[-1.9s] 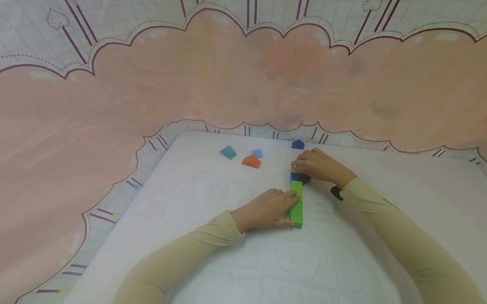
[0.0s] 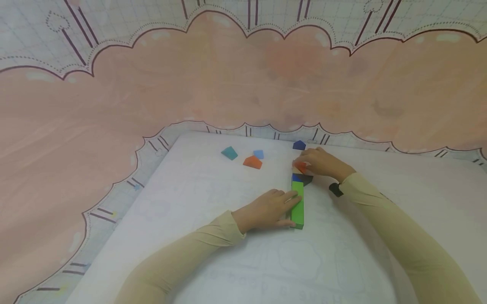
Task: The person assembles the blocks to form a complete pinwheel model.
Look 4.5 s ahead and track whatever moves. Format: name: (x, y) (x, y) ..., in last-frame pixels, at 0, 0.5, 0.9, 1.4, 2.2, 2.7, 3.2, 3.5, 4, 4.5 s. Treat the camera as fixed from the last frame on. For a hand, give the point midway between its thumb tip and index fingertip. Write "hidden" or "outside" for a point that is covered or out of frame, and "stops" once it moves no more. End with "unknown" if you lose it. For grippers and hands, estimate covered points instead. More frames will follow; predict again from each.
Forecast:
right hand: (294, 169) (301, 164) (302, 161) (303, 159) (295, 174) (292, 173) (292, 173) (292, 174) (289, 173) (293, 173)

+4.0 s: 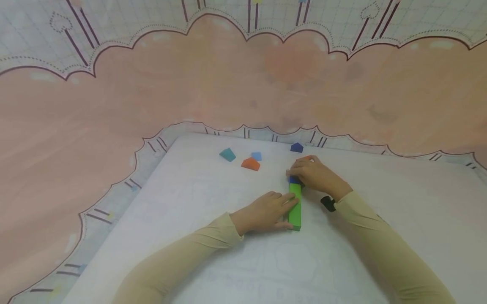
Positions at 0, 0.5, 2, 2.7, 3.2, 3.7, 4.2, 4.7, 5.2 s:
small tan triangle block: (288, 173) (293, 173) (299, 172) stops
orange triangle block: (302, 160) (302, 160) (302, 160) (302, 160) (302, 160) (303, 161) (300, 163) (295, 166) (294, 167)
right hand: (287, 174) (291, 175) (296, 171) (293, 174) (292, 174) (299, 162) (296, 162) (288, 166) (289, 168)

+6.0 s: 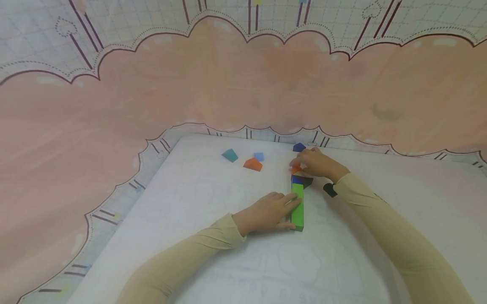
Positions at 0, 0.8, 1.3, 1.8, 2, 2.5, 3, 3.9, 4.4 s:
right hand: (290, 170) (291, 172) (293, 170) (300, 171) (299, 180) (295, 203) (292, 210) stops

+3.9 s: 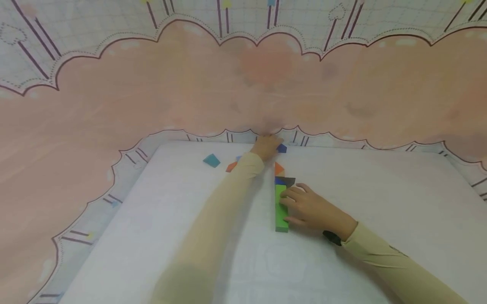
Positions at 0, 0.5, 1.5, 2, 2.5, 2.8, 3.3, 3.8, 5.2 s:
dark blue triangle block: (282, 149) (277, 151) (263, 172) (268, 176) (269, 175) stops
orange triangle block: (231, 167) (231, 167) (231, 167) (231, 167) (231, 167) (231, 167) (231, 167) (231, 167) (240, 173)
left hand: (276, 146) (270, 149) (258, 169) (262, 174) (261, 172) (263, 172) (249, 161) (229, 160) (234, 170)

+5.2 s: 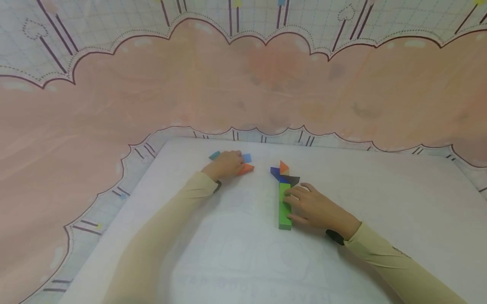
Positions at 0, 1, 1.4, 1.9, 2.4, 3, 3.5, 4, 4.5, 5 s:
orange triangle block: (246, 170) (258, 176) (260, 176) (269, 176) stops
left hand: (239, 168) (251, 175) (251, 176) (261, 176) (262, 174) (256, 165) (242, 153) (246, 156) (238, 152) (236, 158)

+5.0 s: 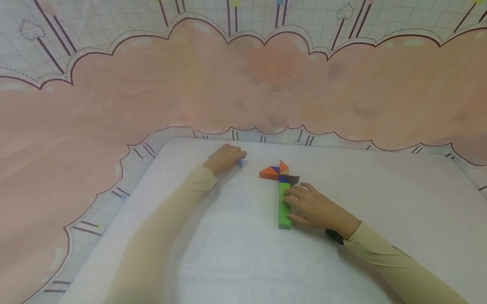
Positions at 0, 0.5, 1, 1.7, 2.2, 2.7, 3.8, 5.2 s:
small light blue triangle block: (240, 163) (241, 175) (253, 184) (255, 184) (255, 184) (255, 184) (255, 184) hidden
teal triangle block: (215, 156) (215, 156) (215, 156) (215, 156) (218, 158) (216, 160) (220, 173) (265, 203)
left hand: (235, 158) (238, 171) (251, 181) (245, 173) (212, 152) (209, 155) (213, 171) (257, 200)

